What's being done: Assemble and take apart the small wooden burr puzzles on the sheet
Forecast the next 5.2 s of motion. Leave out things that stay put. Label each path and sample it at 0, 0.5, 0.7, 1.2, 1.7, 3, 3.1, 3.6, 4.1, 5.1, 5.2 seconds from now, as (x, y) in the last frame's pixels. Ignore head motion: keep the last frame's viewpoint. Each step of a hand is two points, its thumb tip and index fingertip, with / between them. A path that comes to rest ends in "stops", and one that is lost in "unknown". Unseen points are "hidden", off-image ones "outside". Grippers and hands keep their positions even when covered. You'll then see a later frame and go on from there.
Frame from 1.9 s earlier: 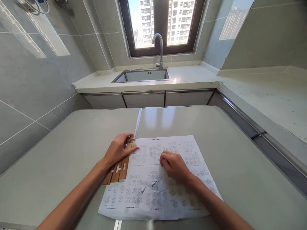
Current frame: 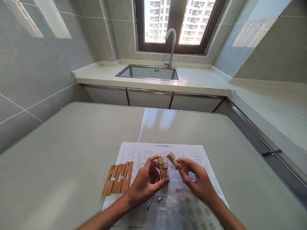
light wooden block burr puzzle: (167, 166) (167, 172) (168, 174) (167, 176) (158, 162) (167, 174) (168, 176) (171, 183) (171, 190) (172, 187) (171, 187)
left hand: (170, 181)/(163, 159) (172, 188)/(166, 162) (173, 191)/(169, 166) (174, 195)/(170, 168) (165, 171)/(157, 154) (172, 190)/(166, 162) (173, 193)/(167, 164) (174, 203)/(172, 170) (172, 214)/(175, 178) (174, 213)/(177, 177) (174, 212)/(176, 176)
right hand: (180, 171)/(176, 165) (172, 173)/(171, 172) (172, 173)/(174, 175) (173, 172)/(177, 177) (168, 180)/(169, 176) (177, 186)/(166, 170) (177, 191)/(166, 172) (183, 206)/(164, 181) (183, 216)/(160, 188) (179, 197)/(163, 183) (179, 195)/(164, 184)

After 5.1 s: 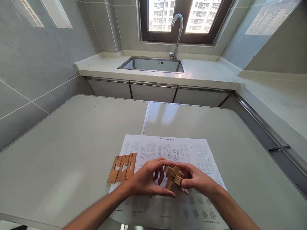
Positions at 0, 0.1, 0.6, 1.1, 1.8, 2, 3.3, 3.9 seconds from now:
light wooden block burr puzzle: (174, 177) (174, 176) (172, 173) (169, 165) (171, 166) (172, 168) (175, 159) (205, 145)
left hand: (176, 200)/(179, 167) (176, 199)/(178, 166) (173, 191)/(175, 164) (174, 185)/(171, 156) (174, 189)/(173, 159) (175, 191)/(175, 160) (174, 181)/(172, 151) (138, 171)/(139, 149)
right hand: (181, 186)/(165, 173) (181, 184)/(166, 174) (178, 176)/(168, 167) (176, 167)/(171, 163) (175, 170)/(171, 170) (176, 172)/(172, 172) (181, 159)/(181, 176) (202, 145)/(200, 149)

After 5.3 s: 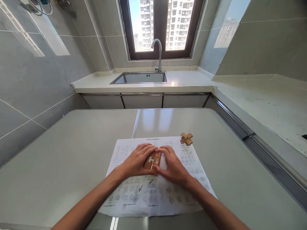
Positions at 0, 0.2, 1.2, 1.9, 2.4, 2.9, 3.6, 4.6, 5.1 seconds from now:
flat notched wooden slat marked 3: hidden (141, 159) (141, 147) (147, 152) (146, 155) (150, 158) (153, 159) (155, 157) (138, 135)
flat wooden slat with C-shaped notch: (150, 160) (149, 158) (143, 162) stops
flat wooden slat with closed slot: (157, 160) (156, 161) (155, 156) (156, 153) (154, 156) (151, 161) (151, 163) (150, 161) (138, 140)
left hand: (157, 176)/(160, 149) (149, 169)/(149, 151) (141, 151)/(139, 155) (147, 154)/(147, 162) (148, 154)/(145, 165) (150, 156)/(148, 166) (149, 157)/(148, 168) (149, 156)/(150, 167) (138, 141)/(144, 148)
right hand: (156, 165)/(156, 153) (154, 173)/(155, 150) (154, 164)/(158, 149) (156, 164)/(160, 149) (158, 169)/(158, 148) (154, 176)/(155, 153) (153, 178)/(154, 155) (153, 177)/(156, 149) (153, 172)/(153, 150)

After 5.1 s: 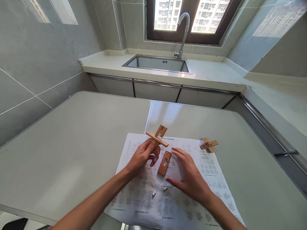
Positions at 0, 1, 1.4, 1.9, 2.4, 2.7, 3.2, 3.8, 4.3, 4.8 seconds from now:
flat notched wooden slat marked 3: (160, 134) (168, 141) (168, 143) (175, 155) (178, 154) (189, 146) (192, 144) (192, 140) stops
flat wooden slat with C-shaped notch: (165, 164) (179, 155) (180, 157) (174, 166) (178, 164) (187, 152) (191, 148) (192, 145) stops
flat wooden slat with closed slot: (157, 139) (165, 149) (166, 150) (172, 160) (176, 159) (190, 150) (193, 147) (193, 144) stops
left hand: (158, 140)/(161, 148) (168, 153)/(171, 153) (168, 154)/(171, 155) (170, 167)/(172, 177) (172, 169)/(175, 176) (172, 173)/(175, 173) (170, 173)/(174, 175) (170, 173)/(175, 174) (171, 172)/(172, 176) (171, 172)/(172, 175)
right hand: (167, 176)/(171, 151) (181, 166)/(179, 147) (179, 168)/(178, 146) (173, 174)/(175, 151) (177, 171)/(180, 150) (183, 157)/(195, 143) (186, 152)/(199, 141) (186, 160)/(184, 157) (176, 169)/(173, 170) (176, 168)/(173, 168)

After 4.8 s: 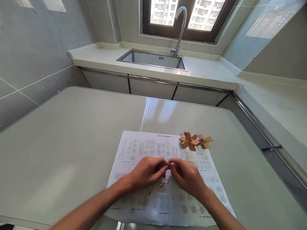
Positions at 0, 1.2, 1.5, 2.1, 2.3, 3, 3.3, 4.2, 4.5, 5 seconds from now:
light wooden block burr puzzle: (204, 141) (204, 141) (204, 141) (204, 141) (204, 141) (204, 141) (202, 136) (207, 136) (225, 133) (178, 163)
left hand: (167, 169)/(168, 172) (167, 169)/(168, 172) (167, 168)/(168, 172) (167, 169)/(167, 173) (167, 169)/(168, 172) (168, 168)/(168, 171) (167, 161)/(166, 167) (160, 145)/(159, 150) (163, 146)/(160, 152) (166, 169)/(176, 160)
right hand: (172, 165)/(169, 165) (172, 165)/(169, 166) (172, 164)/(169, 165) (171, 165)/(169, 165) (172, 165)/(169, 164) (198, 143)/(196, 144) (203, 138)/(201, 137) (208, 135)/(203, 139) (216, 139)/(212, 142) (171, 173)/(167, 180)

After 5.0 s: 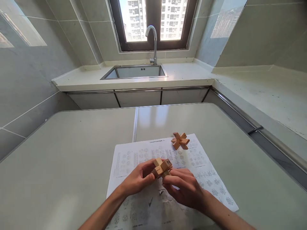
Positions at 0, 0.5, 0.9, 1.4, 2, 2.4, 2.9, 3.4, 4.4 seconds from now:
light wooden block burr puzzle: (162, 168) (158, 162) (161, 172) (166, 173) (164, 165) (162, 163) (162, 161) stops
left hand: (156, 176)/(168, 164) (160, 179)/(155, 145) (163, 193)/(159, 149) (170, 190)/(160, 152) (168, 177)/(157, 149) (166, 175)/(156, 148) (165, 172)/(155, 148) (162, 165)/(152, 146) (160, 171)/(158, 152)
right hand: (166, 180)/(163, 188) (166, 168)/(162, 167) (163, 177)/(163, 186) (165, 172)/(165, 171) (164, 175)/(160, 160) (165, 165)/(160, 162) (165, 164)/(161, 163) (166, 160)/(164, 159) (169, 158)/(166, 155)

